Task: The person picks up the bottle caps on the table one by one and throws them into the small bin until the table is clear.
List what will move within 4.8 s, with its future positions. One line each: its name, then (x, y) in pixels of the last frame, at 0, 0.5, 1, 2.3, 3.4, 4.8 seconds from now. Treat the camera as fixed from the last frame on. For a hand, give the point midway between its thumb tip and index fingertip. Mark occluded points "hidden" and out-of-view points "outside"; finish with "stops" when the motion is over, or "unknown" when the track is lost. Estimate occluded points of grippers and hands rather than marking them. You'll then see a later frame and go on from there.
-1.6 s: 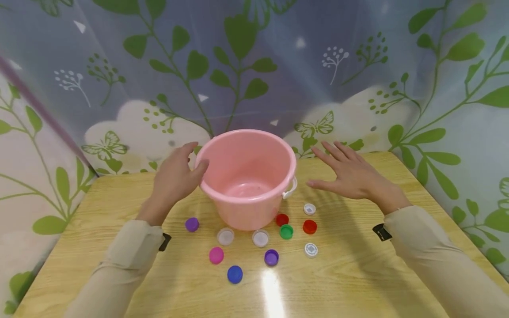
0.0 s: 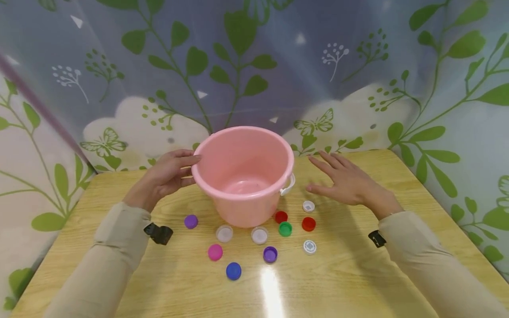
white printed bottle cap: (309, 206) (309, 206) (309, 206) (316, 199) (304, 140) (249, 153)
right hand: (307, 171) (309, 182) (305, 201) (311, 197) (298, 142) (247, 155)

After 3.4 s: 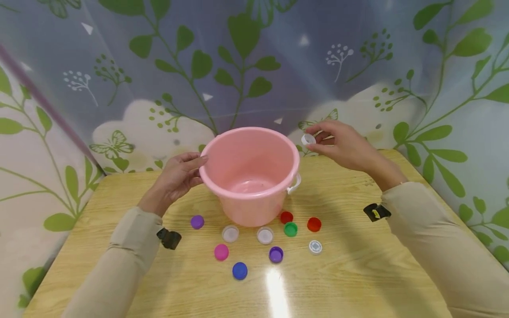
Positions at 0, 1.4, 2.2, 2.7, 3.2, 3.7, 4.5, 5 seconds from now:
white printed bottle cap: (309, 140) (254, 154) hidden hidden hidden hidden hidden hidden
red bottle cap: (314, 224) (314, 224) (314, 224) (314, 224) (314, 224) (314, 224) (314, 222) (325, 189)
right hand: (303, 142) (252, 156) (277, 140) (314, 164) (309, 207) (309, 225) (309, 222) (320, 190)

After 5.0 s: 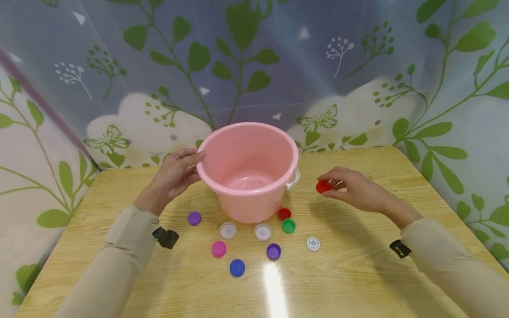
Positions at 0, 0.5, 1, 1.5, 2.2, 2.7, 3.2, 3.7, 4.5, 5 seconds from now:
red bottle cap: (324, 186) (320, 142) (287, 135) (255, 151) (242, 172) (233, 185) stops
right hand: (318, 187) (313, 146) (283, 140) (252, 154) (245, 161) (259, 151) (291, 147) (308, 181) (308, 246) (308, 247)

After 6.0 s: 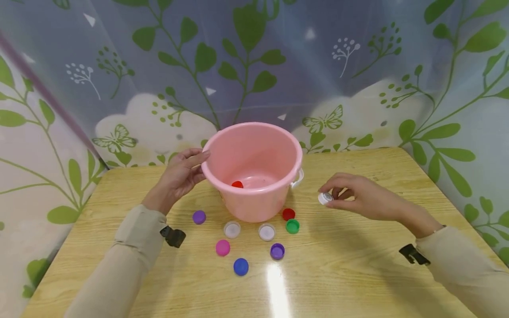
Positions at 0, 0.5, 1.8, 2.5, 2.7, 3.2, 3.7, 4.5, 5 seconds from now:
white printed bottle cap: (325, 198) (323, 149) (268, 161) hidden hidden hidden hidden hidden hidden
right hand: (320, 197) (319, 152) (264, 163) (265, 164) (267, 161) (291, 148) (311, 179) (289, 227) (291, 228)

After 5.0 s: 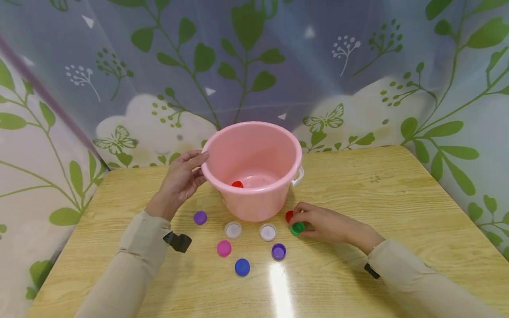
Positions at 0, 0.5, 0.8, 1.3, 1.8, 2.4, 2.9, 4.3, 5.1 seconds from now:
green bottle cap: (297, 228) (302, 224) (314, 210) (331, 166) (321, 134) (281, 136) (268, 141) hidden hidden
right hand: (292, 229) (297, 223) (309, 209) (326, 168) (316, 136) (277, 139) (265, 145) (267, 145) (306, 160)

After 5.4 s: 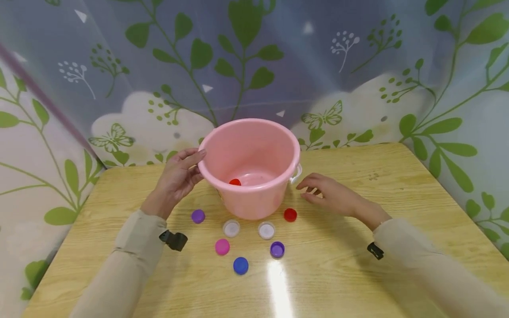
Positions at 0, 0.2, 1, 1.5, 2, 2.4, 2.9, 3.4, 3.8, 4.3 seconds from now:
red bottle cap: (290, 215) (290, 215) (291, 218) (292, 219) (296, 214) (295, 199) (277, 159) (274, 162) hidden hidden
right hand: (297, 191) (289, 209) (286, 219) (287, 220) (292, 217) (289, 202) (277, 165) (272, 167) (274, 159) (292, 134)

